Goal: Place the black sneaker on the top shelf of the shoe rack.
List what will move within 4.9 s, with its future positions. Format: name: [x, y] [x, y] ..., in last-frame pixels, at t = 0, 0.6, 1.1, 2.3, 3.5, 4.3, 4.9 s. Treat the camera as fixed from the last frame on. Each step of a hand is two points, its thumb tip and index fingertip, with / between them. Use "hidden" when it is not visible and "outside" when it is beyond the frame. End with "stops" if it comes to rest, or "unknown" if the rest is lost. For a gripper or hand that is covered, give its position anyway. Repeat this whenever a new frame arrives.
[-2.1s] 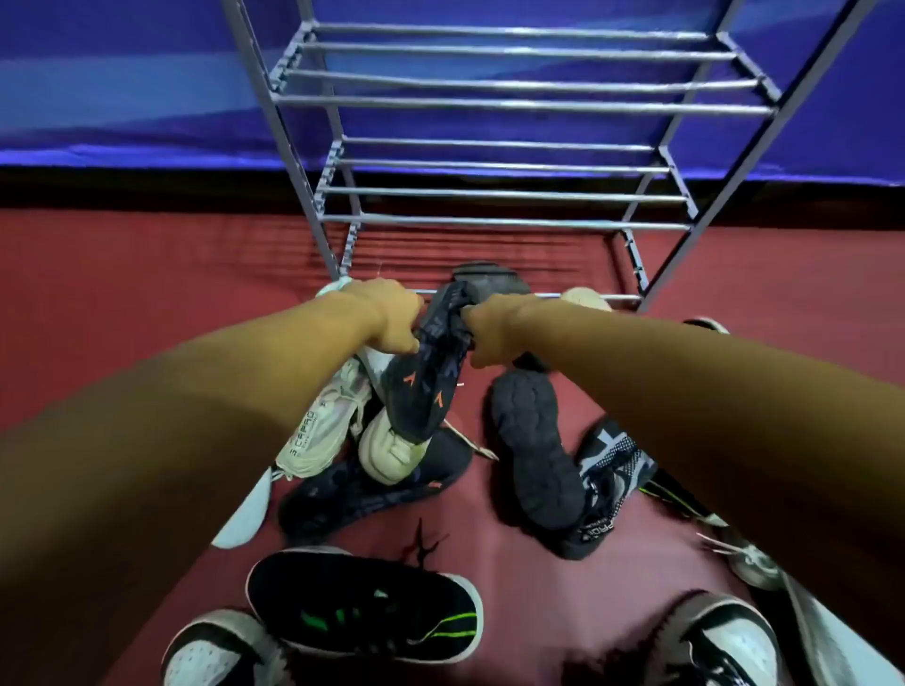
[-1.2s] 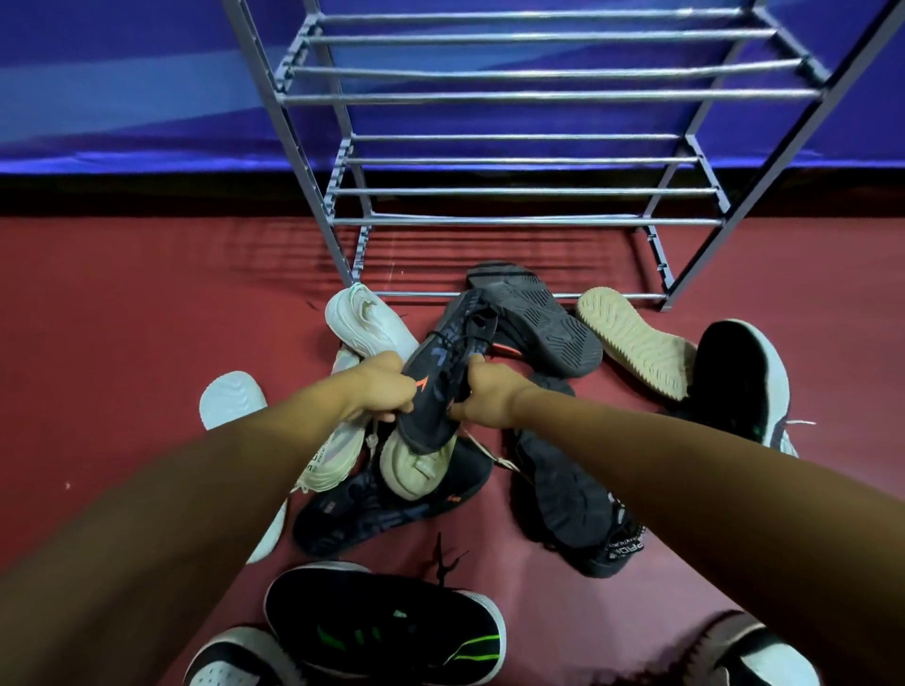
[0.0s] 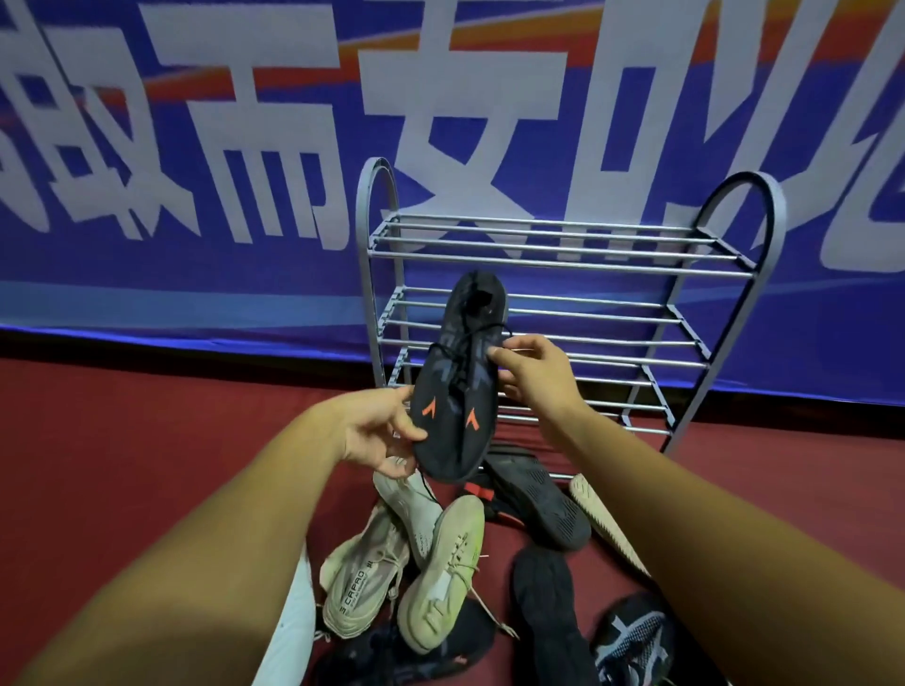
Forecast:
black sneaker with orange marks: [461, 376] [431, 271] [418, 255] [406, 219] hidden hidden hidden
black sneaker with orange marks: [396, 655] [396, 655] [396, 655] [396, 655] [396, 655] [396, 655] [404, 611]
left hand: [413, 448]/[440, 402] [419, 340]/[421, 306] [412, 305]/[407, 306] [400, 252]/[396, 256] [435, 495]/[436, 502] [396, 619]/[396, 609] [410, 588]/[417, 580]
right hand: [487, 351]/[501, 351] [451, 332]/[454, 334] [440, 297]/[435, 297] [423, 240]/[426, 266] [470, 519]/[484, 512] [477, 633]/[477, 601] [481, 625]/[484, 605]

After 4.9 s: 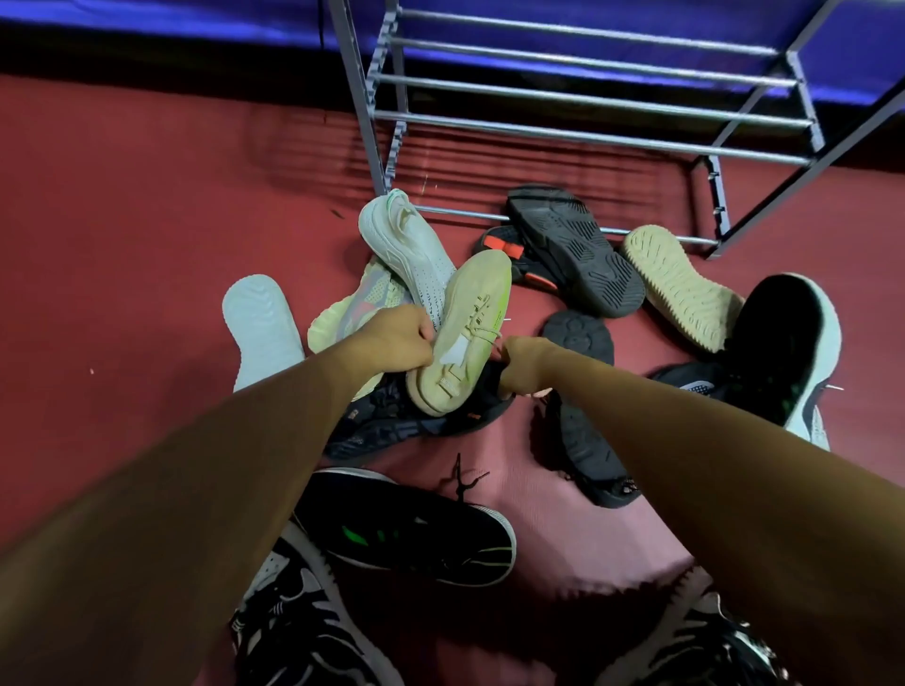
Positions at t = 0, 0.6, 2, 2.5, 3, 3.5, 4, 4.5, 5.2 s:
black sneaker with orange marks: [410, 419] [442, 397] outside outside outside outside outside outside outside
beige sneaker with green side: [461, 332] [456, 304] [460, 342] stops
left hand: [418, 358]/[426, 349] [461, 312]/[467, 297] [475, 49]/[520, 31] outside/[467, 7] outside outside outside outside outside
right hand: [502, 394]/[505, 374] [513, 313]/[526, 315] outside outside outside outside outside outside outside

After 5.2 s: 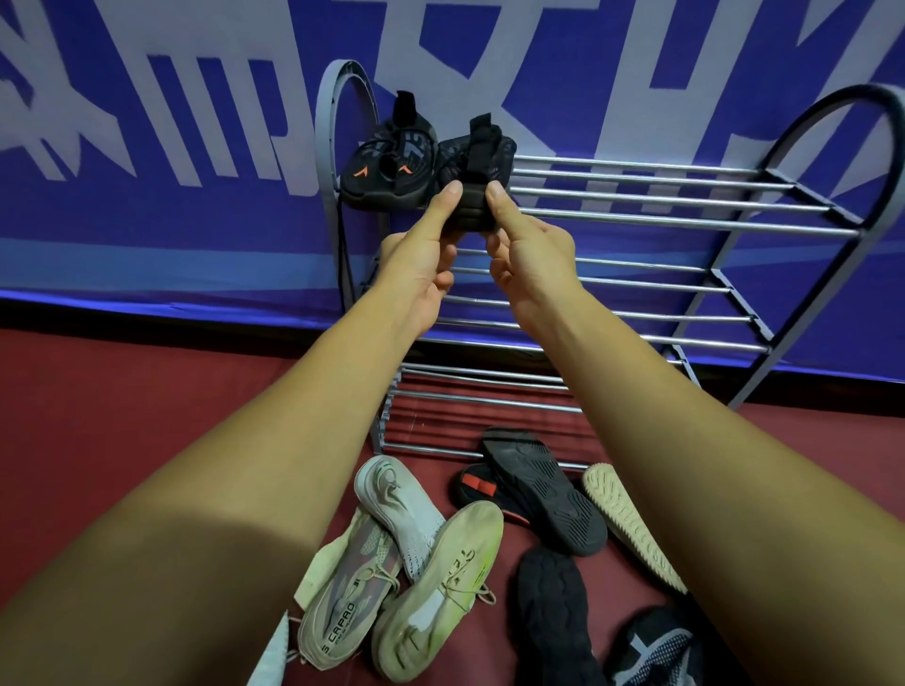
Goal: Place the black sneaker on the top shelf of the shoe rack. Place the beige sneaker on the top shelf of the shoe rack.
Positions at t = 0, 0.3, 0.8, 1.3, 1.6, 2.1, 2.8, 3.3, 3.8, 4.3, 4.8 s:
beige sneaker with green side: [440, 588] [440, 588] [440, 588] [440, 588] [440, 588] [440, 588] [450, 589] [504, 550] [533, 432] [566, 329] [573, 236]
left hand: [461, 193]/[464, 220] [462, 208]/[462, 224] [467, 333]/[464, 352] [467, 471]/[458, 482] [459, 495]/[452, 499] [451, 540]/[445, 529] [456, 555]/[455, 535] [494, 518]/[491, 515] [514, 388]/[508, 406] [544, 348]/[555, 350] [540, 275]/[545, 286]
right hand: [489, 191]/[483, 225] [492, 189]/[480, 228] [492, 343]/[493, 361] [470, 465]/[493, 471] [491, 494]/[500, 502] [491, 516]/[493, 503] [512, 529]/[507, 519] [533, 466]/[543, 464] [561, 410]/[556, 429] [584, 307]/[578, 332] [606, 250]/[573, 267]

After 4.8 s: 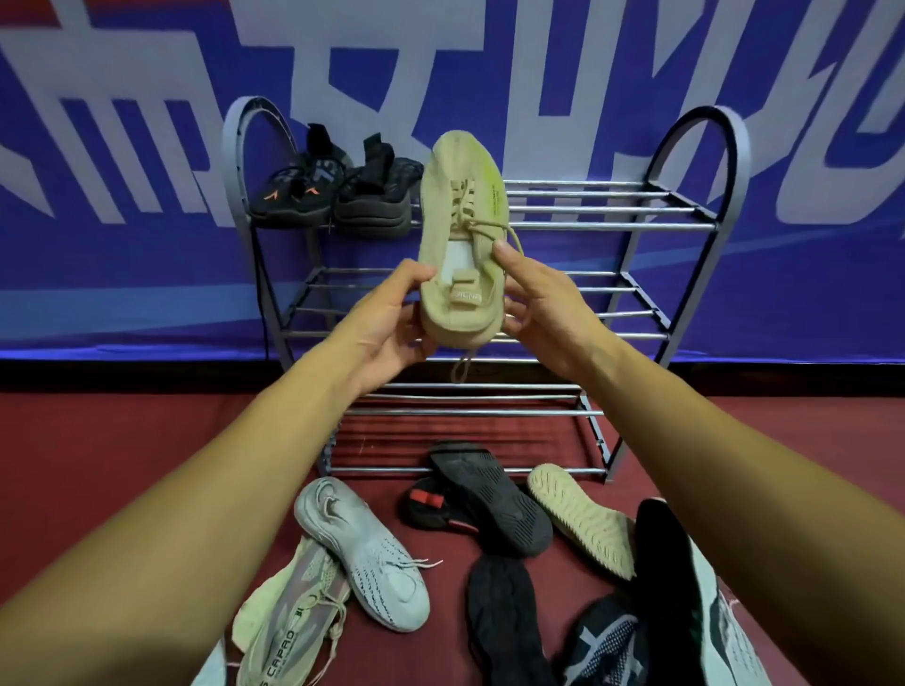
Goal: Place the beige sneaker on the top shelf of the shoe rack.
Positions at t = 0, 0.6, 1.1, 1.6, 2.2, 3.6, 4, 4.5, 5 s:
beige sneaker with green side: [462, 238] [455, 208] [453, 197] stops
beige sneaker with green side: [583, 519] [583, 519] [583, 519] [583, 519] [583, 519] [559, 496] [533, 457] [527, 326] [533, 257]
left hand: [437, 275]/[446, 286] [451, 229]/[455, 244] [450, 209]/[453, 226] [446, 256]/[457, 266] [525, 469]/[510, 478] [528, 448]/[509, 457] [490, 355]/[487, 372] [482, 407]/[488, 404] [480, 319]/[487, 315]
right hand: [492, 249]/[471, 268] [474, 216]/[463, 251] [463, 209]/[472, 230] [468, 243]/[481, 258] [544, 463]/[555, 467] [533, 512]/[561, 472] [508, 458]/[520, 446] [563, 298]/[579, 321] [570, 249]/[549, 273]

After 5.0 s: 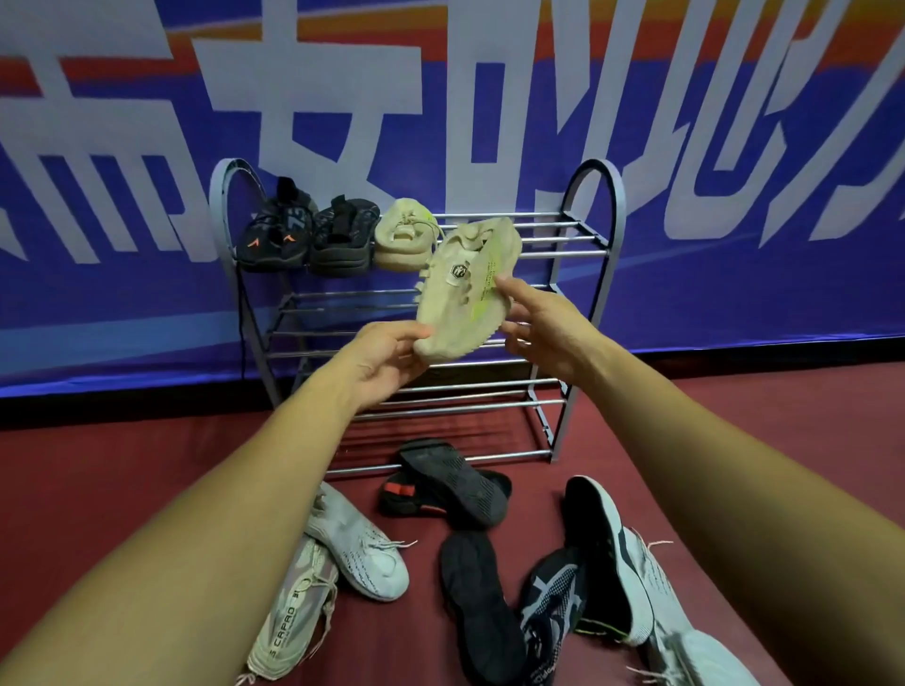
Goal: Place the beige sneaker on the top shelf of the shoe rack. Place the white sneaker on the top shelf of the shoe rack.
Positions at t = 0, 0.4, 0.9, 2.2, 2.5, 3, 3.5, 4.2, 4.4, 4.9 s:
beige sneaker with green side: [467, 289] [475, 265] [480, 248] [465, 231] stops
white knit sneaker: [361, 545] [361, 545] [361, 545] [361, 545] [361, 545] [361, 545] [361, 545] [346, 536] [346, 536] [364, 521]
left hand: [432, 335]/[437, 332] [452, 308]/[452, 302] [480, 285]/[473, 291] [464, 261]/[460, 267] [462, 299]/[454, 299] [396, 408]/[390, 400] [310, 469]/[307, 460] [298, 495]/[302, 488] [293, 496]/[300, 488] [326, 478]/[327, 449]
right hand: [491, 283]/[480, 298] [475, 319]/[483, 321] [502, 280]/[495, 284] [484, 254]/[470, 265] [485, 297]/[479, 301] [427, 393]/[425, 398] [353, 460]/[357, 464] [314, 506]/[323, 508] [330, 506]/[329, 506] [361, 469]/[364, 478]

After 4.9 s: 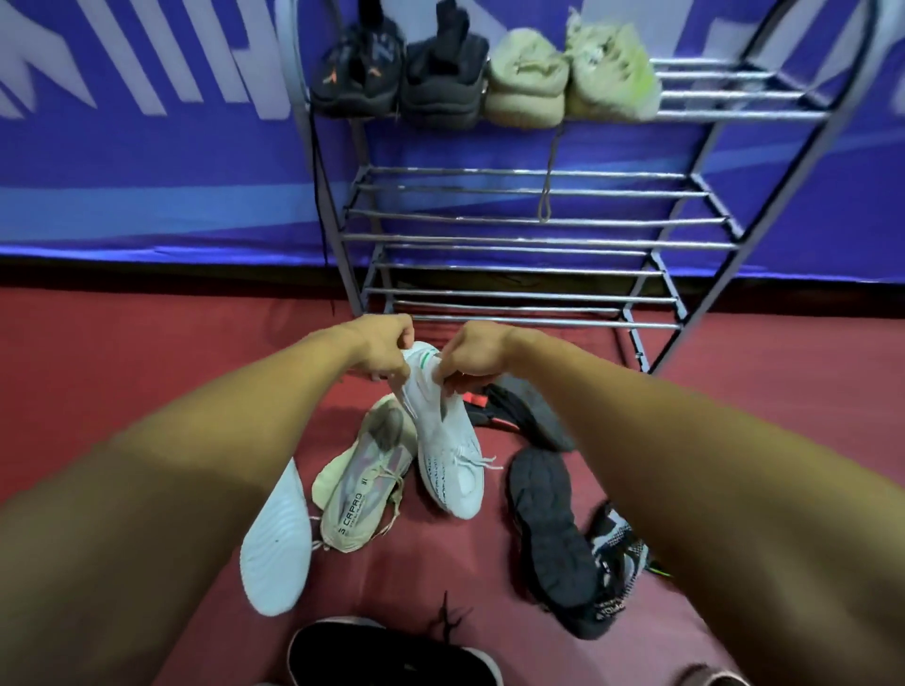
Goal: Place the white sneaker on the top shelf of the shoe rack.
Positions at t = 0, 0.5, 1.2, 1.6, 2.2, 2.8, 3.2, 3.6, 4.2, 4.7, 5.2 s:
white knit sneaker: [441, 430] [563, 374] [626, 244] [631, 189] [720, 103] [731, 78] [721, 67] [717, 66] stops
left hand: [404, 380]/[406, 350] [535, 347]/[519, 333] [584, 323]/[586, 296] [592, 279]/[598, 252] [674, 204]/[668, 195] [739, 145]/[719, 149] [753, 125]/[733, 131] [743, 115]/[720, 125] [690, 163]/[678, 174] [536, 263]/[519, 268] [391, 337]/[380, 339]
right hand: [444, 377]/[445, 386] [581, 275]/[582, 288] [676, 124]/[685, 131] [681, 260]/[676, 262] [746, 198]/[741, 191] [775, 129]/[762, 137] [762, 125]/[757, 124] [764, 113]/[756, 112] [728, 169]/[718, 170] [604, 253]/[596, 256] [467, 301]/[460, 305]

